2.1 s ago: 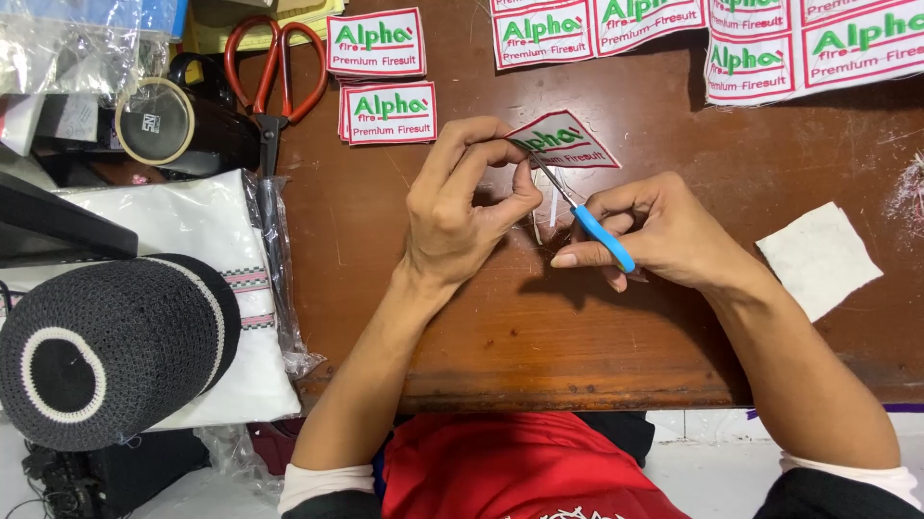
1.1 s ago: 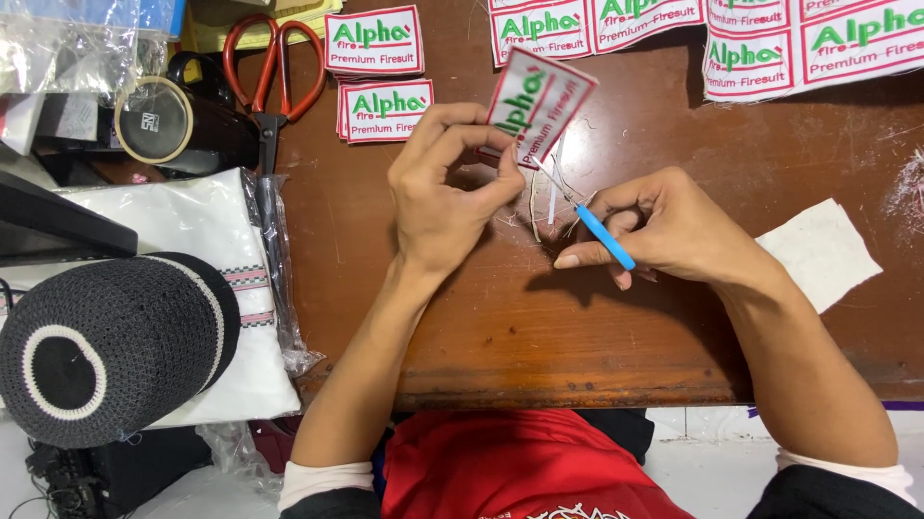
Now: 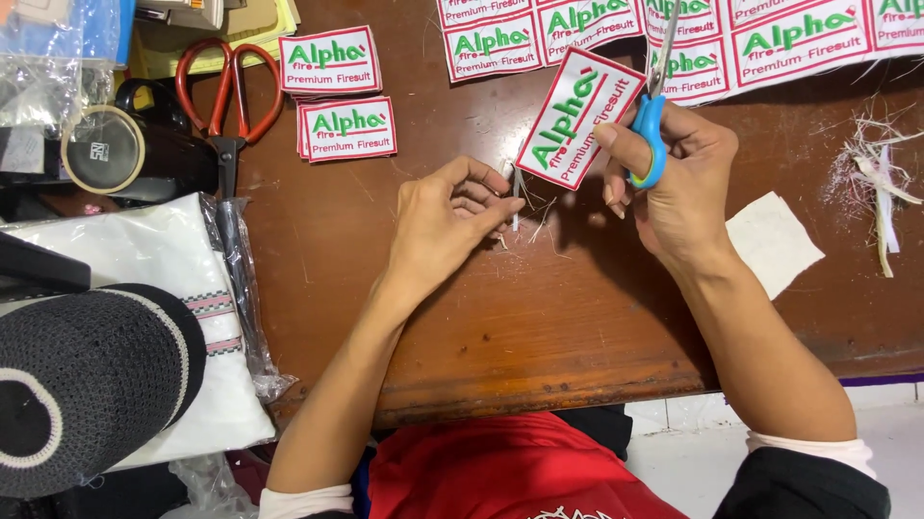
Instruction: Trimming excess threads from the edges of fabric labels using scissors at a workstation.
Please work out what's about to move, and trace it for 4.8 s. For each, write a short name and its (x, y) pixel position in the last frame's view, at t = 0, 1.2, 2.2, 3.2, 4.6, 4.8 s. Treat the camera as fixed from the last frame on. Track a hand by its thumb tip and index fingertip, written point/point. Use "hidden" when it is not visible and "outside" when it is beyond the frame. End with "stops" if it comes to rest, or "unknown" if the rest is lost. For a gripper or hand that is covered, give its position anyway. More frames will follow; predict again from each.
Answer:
blue-handled scissors: (654, 101) (558, 173) (587, 143) (579, 145) (531, 214) (531, 210)
Alpha fabric label: (580, 118) (502, 212) (510, 201) (505, 188) (462, 172) (459, 176)
left hand: (513, 209)/(502, 191) (472, 148)/(486, 174) (505, 169)/(489, 129) (476, 190)/(497, 182) (473, 155)/(464, 111) (475, 159)/(471, 120)
right hand: (594, 125)/(609, 134) (523, 209)/(533, 211) (546, 173)/(553, 170) (539, 182)/(541, 176) (518, 272)/(532, 263) (516, 266)/(535, 263)

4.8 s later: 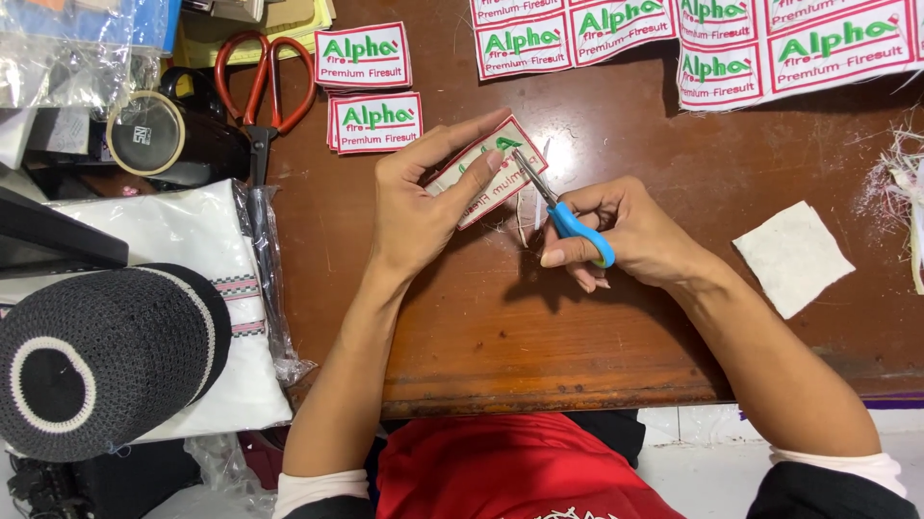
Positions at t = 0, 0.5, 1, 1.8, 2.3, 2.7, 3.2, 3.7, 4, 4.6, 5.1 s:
blue-handled scissors: (556, 208) (560, 202) (558, 203) (556, 207) (565, 203) (571, 197) (567, 198) (613, 150) (637, 128) (675, 109) (673, 110)
Alpha fabric label: (487, 170) (487, 180) (488, 178) (490, 172) (501, 162) (507, 158) (506, 156) (508, 160) (555, 164) (569, 136) (568, 137)
left hand: (503, 154)/(501, 115) (504, 164)/(484, 109) (505, 158)/(486, 126) (501, 142)/(503, 137) (493, 142)/(502, 137) (496, 143)/(502, 138) (493, 142)/(499, 137) (498, 145)/(503, 138) (541, 173)/(542, 166) (547, 184)/(495, 161) (522, 181)/(517, 132)
right hand: (538, 263)/(557, 261) (539, 257)/(554, 254) (540, 255)/(557, 257) (540, 265)/(555, 261) (561, 244)/(551, 256) (572, 237)/(555, 250) (559, 248)/(554, 251) (578, 188)/(577, 170) (591, 154)/(599, 157) (620, 128)/(624, 134) (624, 133)/(626, 139)

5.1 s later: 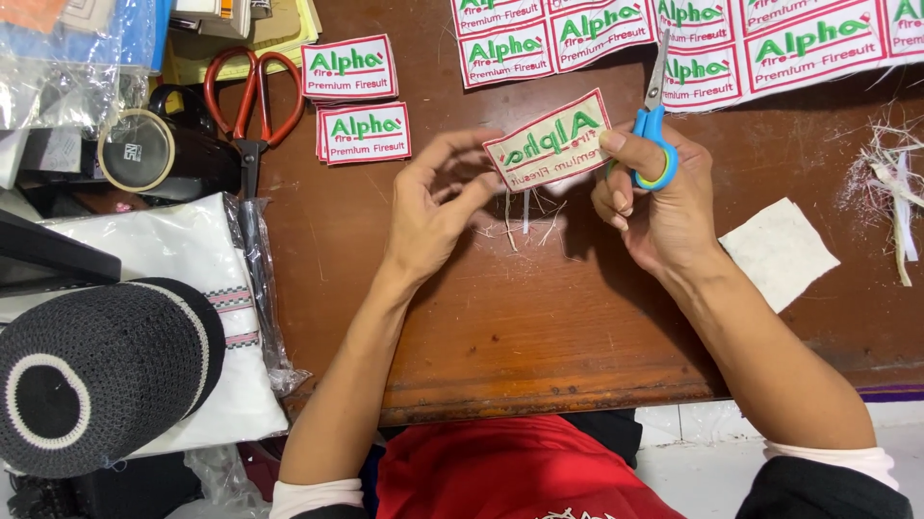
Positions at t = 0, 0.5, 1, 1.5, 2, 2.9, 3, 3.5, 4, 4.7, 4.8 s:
blue-handled scissors: (650, 112) (604, 150) (542, 208) (546, 204) (542, 204) (540, 211) (528, 228) (596, 149) (598, 176) (605, 171) (609, 167)
Alpha fabric label: (550, 141) (514, 128) (511, 124) (513, 127) (509, 124) (512, 123) (508, 118) (536, 142) (552, 157) stops
left hand: (506, 186)/(500, 138) (485, 154)/(472, 119) (472, 168)/(460, 142) (475, 174)/(479, 139) (492, 158)/(482, 133) (490, 152)/(482, 134) (486, 148)/(481, 131) (519, 172)/(503, 141) (539, 192)/(515, 164) (516, 180)/(515, 172) (521, 179)/(520, 172)
right hand: (604, 136)/(607, 141) (563, 189)/(576, 184) (522, 259)/(537, 254) (539, 250)/(543, 253) (530, 253)/(529, 248) (523, 264)/(532, 258) (519, 289)/(526, 275) (552, 174)/(558, 170) (551, 185)/(565, 182) (556, 182)/(566, 176) (557, 181)/(568, 169)

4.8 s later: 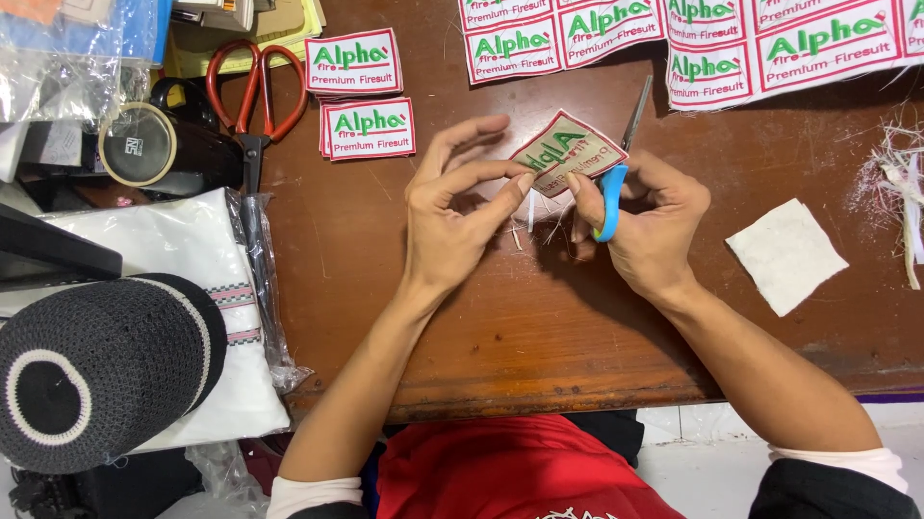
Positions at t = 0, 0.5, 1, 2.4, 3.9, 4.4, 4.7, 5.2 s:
blue-handled scissors: (618, 166) (603, 197) (547, 211) (664, 113) (659, 119) (639, 130) (602, 146) (550, 219)
Alpha fabric label: (566, 153) (534, 128) (526, 123) (600, 115) (594, 123) (577, 137) (531, 156) (462, 141)
left hand: (529, 177)/(528, 170) (507, 164)/(503, 154) (498, 160)/(494, 151) (531, 223)/(530, 193) (533, 222)/(524, 165) (510, 182)/(522, 147) (517, 169)/(512, 154) (497, 159)/(489, 149)
right hand: (564, 179)/(576, 167) (559, 237)/(578, 209) (528, 262)/(538, 253) (599, 123)/(623, 150) (594, 132)/(616, 155) (582, 149)/(604, 171) (560, 174)/(576, 176) (532, 284)/(540, 264)

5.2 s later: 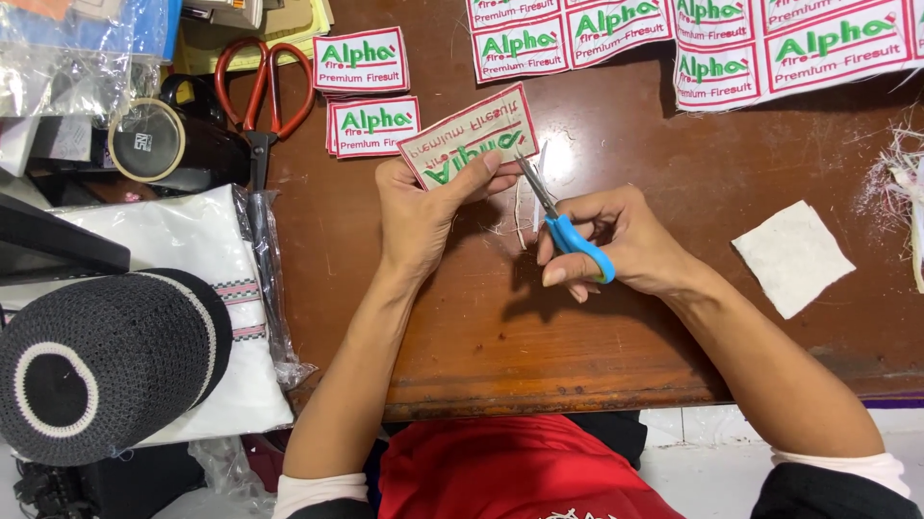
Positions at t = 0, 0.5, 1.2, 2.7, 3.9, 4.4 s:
Alpha fabric label: (469, 140) (476, 149) (479, 151) (485, 155) stops
right hand: (538, 283)/(546, 264) (537, 270)/(550, 262) (534, 263)/(551, 262) (511, 263)/(514, 233) (521, 270)/(524, 250) (530, 270)/(529, 259)

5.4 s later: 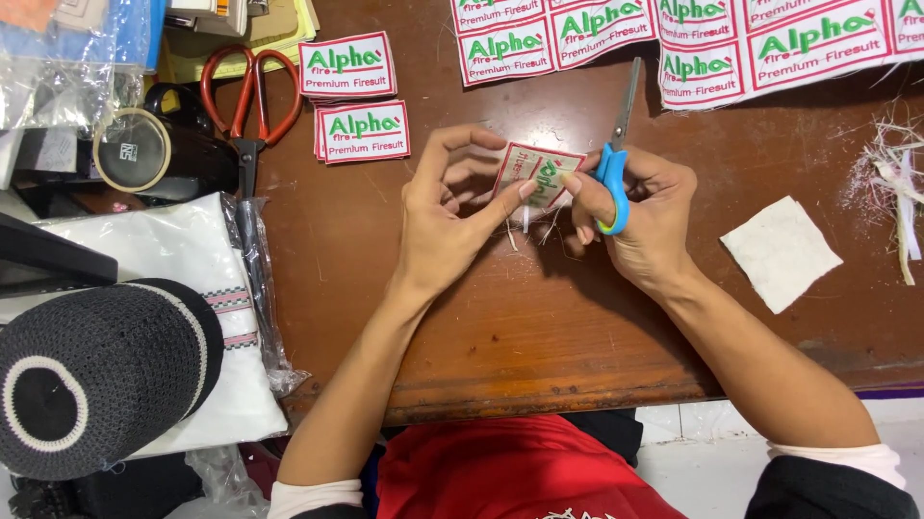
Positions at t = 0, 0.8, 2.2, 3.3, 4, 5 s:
blue-handled scissors: (612, 150) (601, 184) (598, 176) (543, 215) (560, 201) (653, 118)
Alpha fabric label: (537, 177) (538, 169) (515, 160) (491, 149) (472, 136) (577, 150)
left hand: (530, 182)/(499, 135) (540, 191)/(533, 179) (509, 182)/(504, 173) (482, 169)/(480, 168) (469, 160)/(463, 152) (518, 207)/(523, 188)
right hand: (560, 174)/(571, 166) (555, 191)/(569, 178) (537, 208)/(552, 194) (527, 276)/(538, 259) (544, 258)/(555, 241) (596, 137)/(613, 145)

